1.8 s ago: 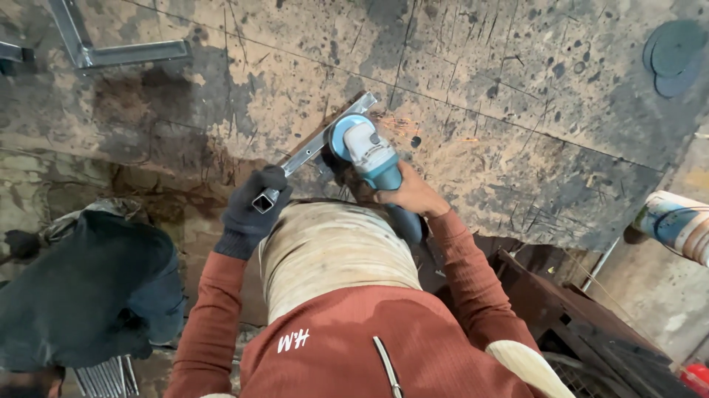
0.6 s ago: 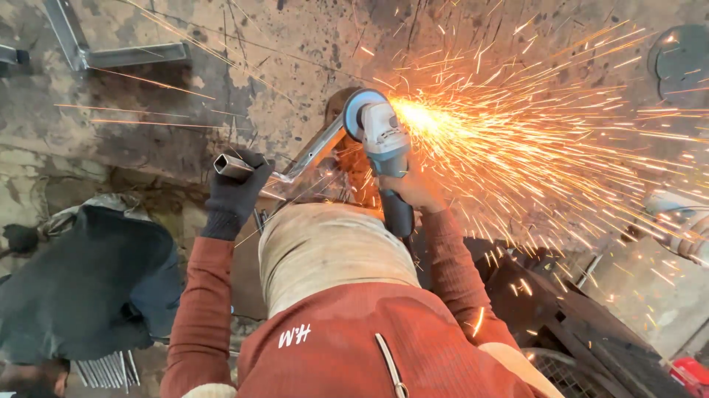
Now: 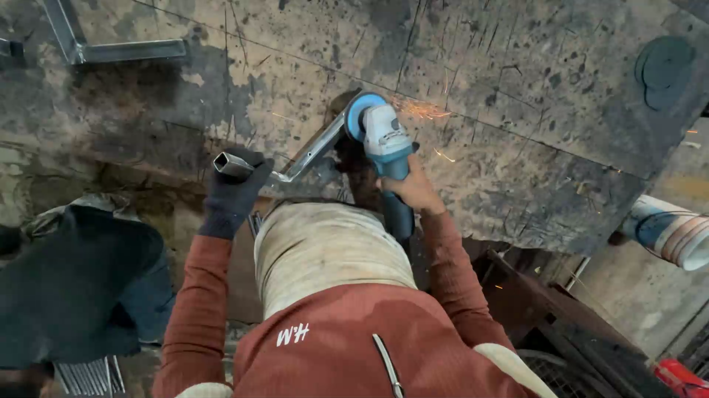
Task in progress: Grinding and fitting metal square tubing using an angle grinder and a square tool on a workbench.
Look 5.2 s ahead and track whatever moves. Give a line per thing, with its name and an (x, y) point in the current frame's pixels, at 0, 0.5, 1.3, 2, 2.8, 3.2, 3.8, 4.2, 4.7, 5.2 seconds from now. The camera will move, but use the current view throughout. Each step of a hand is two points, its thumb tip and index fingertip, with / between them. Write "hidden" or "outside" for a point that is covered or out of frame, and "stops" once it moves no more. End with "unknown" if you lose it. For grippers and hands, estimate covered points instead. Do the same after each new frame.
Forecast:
blue angle grinder: (390, 155) (388, 156) (390, 154) (390, 153) (382, 160) (378, 156) (386, 166) (417, 171) (421, 168) (402, 172)
L-shaped square steel tube: (305, 158) (306, 165) (305, 164) (306, 161) (305, 149) (306, 147) (313, 151) (293, 135) (295, 135) (304, 142)
left hand: (266, 166)/(257, 158) (272, 179)/(262, 172) (256, 157)/(251, 151) (260, 159)/(258, 152) (268, 160)/(261, 154) (269, 159)/(259, 153) (303, 192)/(290, 179) (296, 201)/(301, 187) (280, 202)/(281, 174) (305, 197)/(287, 196)
right hand: (380, 184)/(391, 155) (382, 180)/(393, 156) (383, 181)/(391, 159) (386, 178)/(394, 152) (382, 191)/(387, 156) (377, 186)/(389, 150) (384, 198)/(393, 168) (408, 201)/(417, 180) (410, 196)/(420, 174) (393, 199)/(401, 175)

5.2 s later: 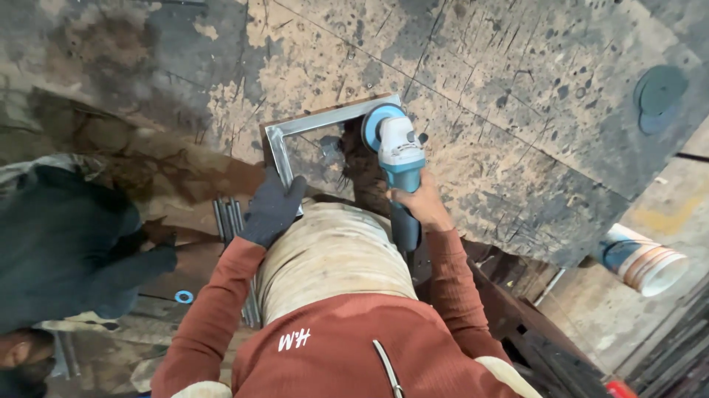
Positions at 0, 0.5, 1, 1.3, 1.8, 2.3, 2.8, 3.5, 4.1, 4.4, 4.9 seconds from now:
blue angle grinder: (402, 166) (388, 162) (392, 158) (388, 157) (397, 151) (401, 151) (406, 149) (409, 160) (417, 166) (417, 159) (435, 168)
L-shaped square steel tube: (306, 123) (304, 124) (303, 121) (303, 121) (306, 119) (306, 120) (301, 119) (297, 110) (283, 107) (287, 106) (299, 119)
left hand: (301, 180)/(282, 177) (302, 181)/(281, 178) (300, 179)/(280, 177) (294, 178)/(278, 177) (279, 153)/(285, 172) (283, 159)/(291, 169) (282, 164)/(285, 164) (217, 112)/(246, 107) (248, 80)/(212, 54) (282, 112)/(240, 56) (293, 137)/(279, 117)
right hand: (391, 192)/(400, 169) (380, 190)/(392, 168) (382, 187)/(394, 164) (381, 185)/(395, 161) (386, 181)/(397, 159) (391, 179)/(402, 154) (395, 176)/(405, 157) (398, 188)/(407, 161) (405, 194)/(424, 172) (404, 187)/(424, 164) (418, 193)/(428, 170)

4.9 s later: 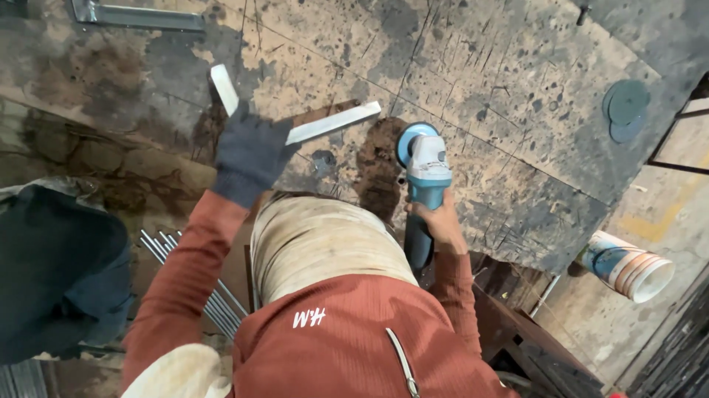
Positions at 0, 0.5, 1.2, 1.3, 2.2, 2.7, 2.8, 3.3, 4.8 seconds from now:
blue angle grinder: (428, 182) (419, 185) (390, 147) (390, 145) (382, 140) (383, 139) (368, 136) (356, 135) (378, 140)
L-shaped square steel tube: (304, 132) (309, 131) (275, 123) (274, 123) (273, 124) (272, 122) (267, 120) (261, 122) (270, 123)
left hand: (297, 148)/(286, 129) (307, 144)/(290, 128) (263, 134)/(261, 119) (264, 135)/(261, 119) (267, 137)/(262, 118) stops
right hand: (412, 206)/(421, 185) (408, 209)/(421, 187) (384, 176)/(391, 157) (384, 176)/(390, 156) (378, 170)/(387, 150) (378, 169)/(385, 151) (368, 168)/(381, 137) (355, 169)/(366, 137) (378, 175)/(383, 143)

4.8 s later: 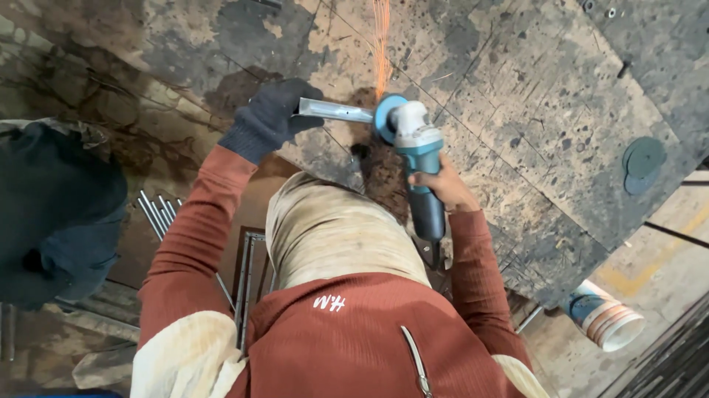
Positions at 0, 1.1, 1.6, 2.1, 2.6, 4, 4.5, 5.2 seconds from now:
blue angle grinder: (418, 147) (444, 178) (443, 173) (442, 168) (449, 182) (425, 210) (435, 217) (424, 226)
L-shaped square steel tube: (323, 108) (325, 70) (320, 91) (318, 102) (327, 102) (346, 145) (339, 158) (344, 155)
left hand: (321, 122)/(317, 99) (309, 65)/(281, 35) (289, 113)/(286, 85) (309, 153)/(276, 114) (314, 148)/(286, 99) (352, 162)/(346, 141) (348, 171)/(343, 146) (348, 172)/(344, 146)
right hand: (412, 182)/(420, 151) (430, 200)/(442, 186) (427, 197)/(444, 177) (428, 190)/(441, 173) (434, 204)/(448, 186) (419, 244)/(414, 202) (430, 255)/(427, 206) (423, 264)/(425, 209)

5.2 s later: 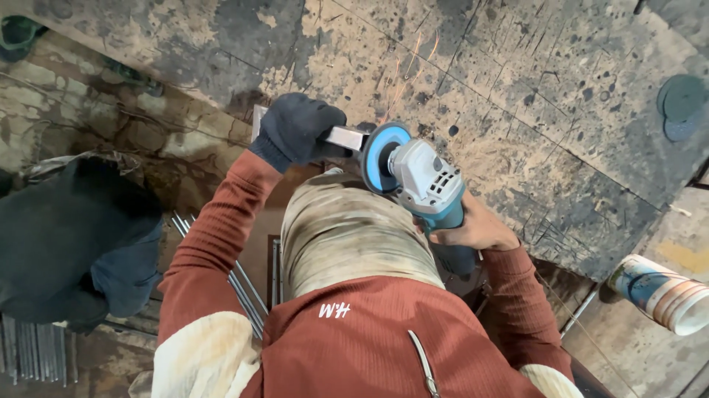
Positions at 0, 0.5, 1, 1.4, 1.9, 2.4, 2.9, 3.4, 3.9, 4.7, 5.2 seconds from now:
blue angle grinder: (432, 199) (436, 197) (439, 191) (436, 193) (437, 188) (432, 187) (436, 185) (432, 183) (433, 184) (437, 178) (432, 178)
L-shaped square steel tube: (339, 136) (336, 134) (332, 129) (338, 130) (340, 124) (342, 122) (323, 118) (229, 162) (225, 151) (333, 133) (344, 113)
left hand: (346, 152)/(338, 126) (349, 147)/(336, 120) (338, 142)/(334, 123) (342, 143)/(338, 129) (343, 139)/(337, 134) (350, 139)/(335, 125) (334, 134)/(327, 120) (348, 141)/(345, 122) (345, 139)/(342, 128) (337, 150)/(338, 133) (334, 122)/(333, 119)
right hand: (435, 238)/(432, 183) (434, 237)/(427, 187) (437, 234)/(428, 186) (433, 238)/(425, 190) (430, 231)/(429, 184) (423, 227)/(430, 173) (426, 226)/(428, 182) (423, 224)/(423, 180) (425, 228)/(422, 191) (431, 223)/(430, 175) (425, 221)/(421, 175)

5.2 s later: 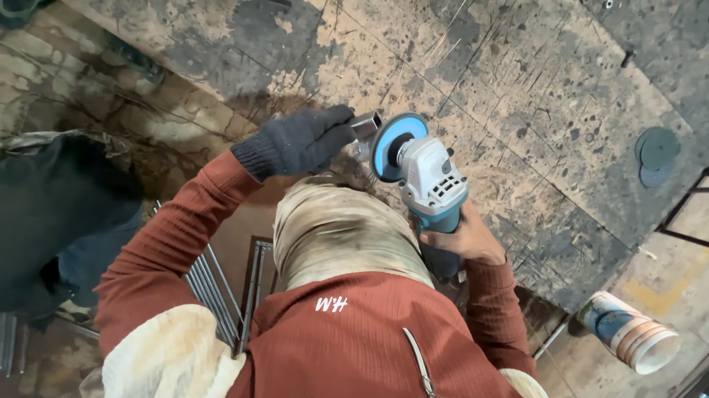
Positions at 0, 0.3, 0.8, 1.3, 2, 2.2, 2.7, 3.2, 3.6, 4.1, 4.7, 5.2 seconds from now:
blue angle grinder: (434, 196) (434, 197) (430, 201) (442, 202) (443, 205) (445, 207) (438, 209) (448, 203) (440, 202) (438, 196) (436, 193) (443, 196)
L-shaped square steel tube: (360, 125) (348, 128) (347, 137) (352, 152) (238, 89) (242, 97) (243, 98) (226, 69) (190, 43) (190, 44) (211, 79) (220, 82)
left hand: (351, 131)/(348, 129) (339, 112)/(331, 149) (344, 118)/(337, 153) (349, 142)/(340, 155) (352, 175)/(349, 150) (351, 172)/(349, 150) (349, 177)/(347, 152) (348, 134)/(380, 113) (354, 107)/(383, 94) (355, 101)/(387, 90) (341, 89)/(373, 69) (353, 93)/(377, 83)
right hand: (424, 237)/(423, 192) (425, 238)/(433, 182) (423, 245)/(420, 191) (435, 245)/(423, 204) (437, 250)/(428, 206) (441, 253)/(429, 206) (436, 257)/(422, 211) (439, 247)/(433, 201) (433, 249)/(418, 207) (430, 243)/(417, 197) (425, 239)/(423, 193) (426, 240)/(421, 204)

